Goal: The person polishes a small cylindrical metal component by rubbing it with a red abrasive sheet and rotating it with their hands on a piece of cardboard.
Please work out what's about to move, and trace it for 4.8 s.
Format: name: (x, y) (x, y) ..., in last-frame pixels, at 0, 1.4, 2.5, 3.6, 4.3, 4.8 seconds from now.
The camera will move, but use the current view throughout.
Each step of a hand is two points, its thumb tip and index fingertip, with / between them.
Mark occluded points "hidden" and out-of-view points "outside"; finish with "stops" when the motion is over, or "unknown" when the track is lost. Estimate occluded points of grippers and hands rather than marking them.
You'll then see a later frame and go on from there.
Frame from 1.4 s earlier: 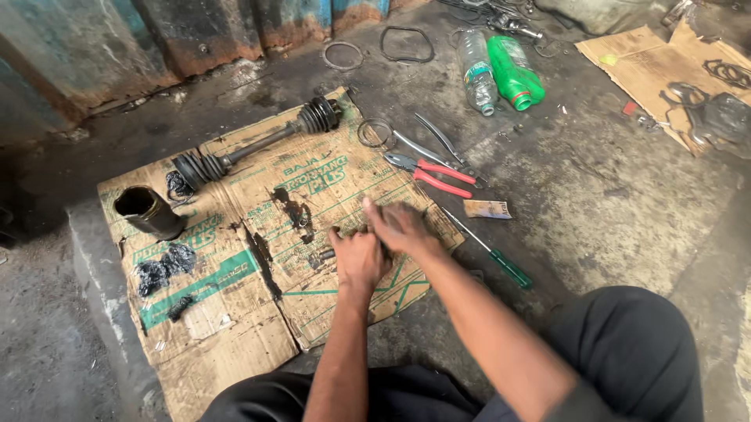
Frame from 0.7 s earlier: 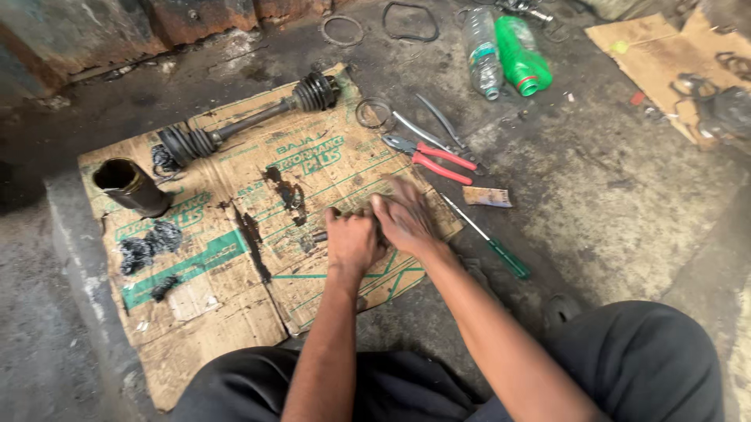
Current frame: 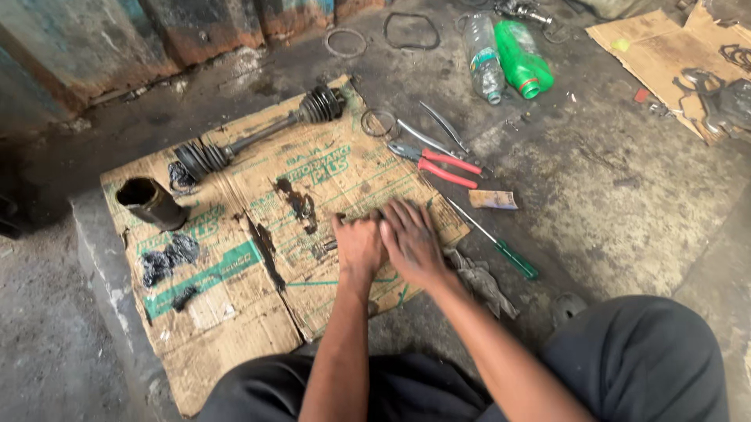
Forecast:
red abrasive sheet: hidden hidden hidden (407, 215) (408, 212) (438, 234)
left hand: (385, 233)/(374, 221) (383, 239)/(376, 228) (383, 232)/(376, 236) (389, 244)/(376, 227) (400, 245)/(374, 221) (405, 242)/(372, 226)
right hand: (384, 220)/(388, 205) (380, 211)/(390, 183) (378, 215)/(384, 188) (399, 246)/(399, 210) (417, 249)/(407, 211) (445, 242)/(441, 239)

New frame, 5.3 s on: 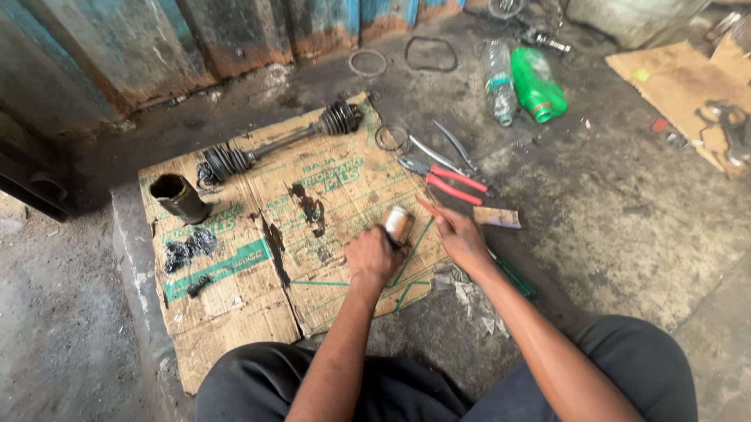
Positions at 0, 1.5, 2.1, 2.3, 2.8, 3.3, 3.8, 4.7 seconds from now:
cylindrical metal joint housing with shaft: (392, 230) (403, 235) (399, 238) (399, 240) (385, 239) stops
red abrasive sheet: (432, 209) (433, 220) (412, 224) (411, 234) (398, 233) (402, 242) (402, 236) (398, 231)
left hand: (409, 251)/(378, 243) (424, 263)/(388, 244) (413, 258)/(392, 231) (410, 259)/(392, 228) (393, 253)/(380, 231) stops
right hand: (432, 219)/(425, 206) (435, 218)/(429, 211) (417, 230)/(415, 218) (416, 230)/(413, 219) (396, 245)/(396, 223) (399, 248)/(402, 225) (401, 244)/(402, 228) (401, 238)/(402, 220)

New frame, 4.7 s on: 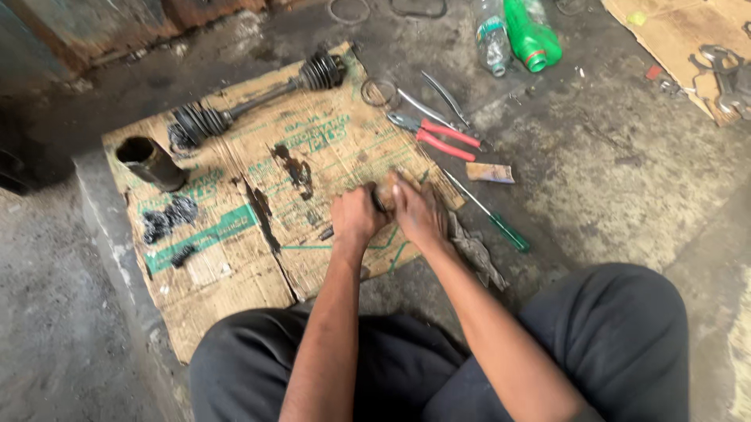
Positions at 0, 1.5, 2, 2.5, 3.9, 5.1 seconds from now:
left hand: (389, 212)/(372, 195) (395, 211)/(372, 194) (393, 212)/(371, 195) (386, 211)/(371, 195) (377, 208)/(366, 197) (373, 208)/(365, 192)
right hand: (394, 196)/(394, 178) (400, 206)/(397, 191) (397, 208)/(391, 190) (394, 214)/(390, 195) (387, 204)/(387, 188) (386, 200)/(387, 175)

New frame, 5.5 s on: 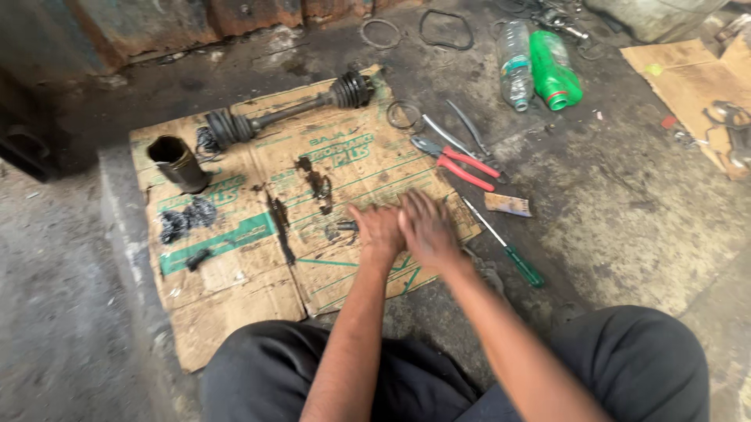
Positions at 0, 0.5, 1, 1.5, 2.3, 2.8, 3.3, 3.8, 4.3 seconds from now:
cylindrical metal joint housing with shaft: (397, 223) (397, 232) (399, 231) (396, 240) (398, 235) (398, 226) stops
left hand: (400, 236)/(390, 216) (398, 255)/(389, 233) (401, 258)/(384, 225) (400, 252)/(386, 237) (400, 244)/(384, 222) (398, 245)/(383, 212) (402, 234)/(391, 224) (400, 236)/(391, 228) (404, 243)/(391, 223)
right hand: (402, 212)/(405, 196) (407, 220)/(409, 205) (413, 225)/(412, 211) (409, 234)/(410, 217) (410, 218)/(415, 214) (407, 224)/(409, 211) (417, 233)/(420, 213) (417, 234)/(420, 215) (413, 221)/(413, 217)

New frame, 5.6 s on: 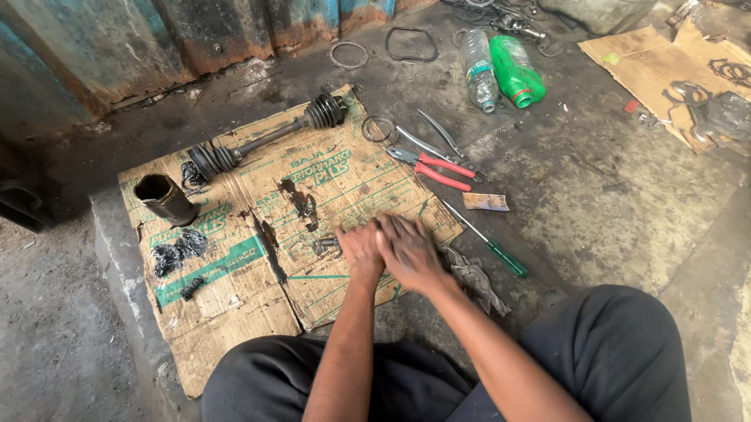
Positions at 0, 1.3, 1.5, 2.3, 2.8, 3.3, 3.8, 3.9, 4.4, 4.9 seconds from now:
red abrasive sheet: hidden (439, 211) (433, 196) (392, 224) (389, 228) (425, 213) (413, 217) (414, 211) (396, 228) (393, 223)
left hand: (379, 238)/(373, 237) (386, 248)/(372, 221) (397, 257)/(370, 218) (399, 252)/(364, 233) (393, 257)/(367, 237) (408, 256)/(369, 232) (408, 255)/(368, 230) (409, 255)/(369, 231) (402, 257)/(369, 232) (394, 262)/(371, 238)
right hand: (381, 234)/(387, 214) (446, 215)/(437, 202) (442, 210)/(436, 198) (421, 249)/(399, 219) (413, 259)/(396, 228) (440, 216)/(428, 208) (427, 220)/(426, 213) (426, 217)/(426, 209) (414, 248)/(397, 218) (392, 238)/(391, 219)

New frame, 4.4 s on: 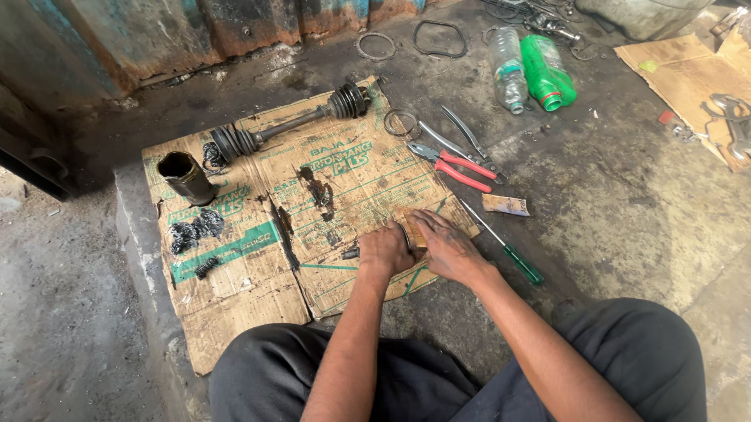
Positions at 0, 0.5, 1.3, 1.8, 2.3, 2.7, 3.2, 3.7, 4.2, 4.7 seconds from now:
red abrasive sheet: (414, 226) (412, 221) hidden hidden hidden hidden hidden hidden hidden (436, 232)
left hand: (419, 256)/(386, 228) (410, 260)/(388, 235) (402, 264)/(389, 236) (407, 267)/(395, 243) (408, 267)/(391, 237) (405, 264)/(391, 241) (409, 261)/(393, 240) (408, 264)/(396, 242) (409, 251)/(395, 235) (417, 262)/(390, 227)
right hand: (432, 248)/(416, 216) (410, 236)/(410, 217) (413, 243)/(412, 224) (411, 233)/(408, 222) (407, 240)/(408, 226) (409, 244)/(409, 227) (412, 250)/(413, 231) (404, 230)/(407, 223) (405, 229)/(408, 218) (434, 238)/(426, 236)

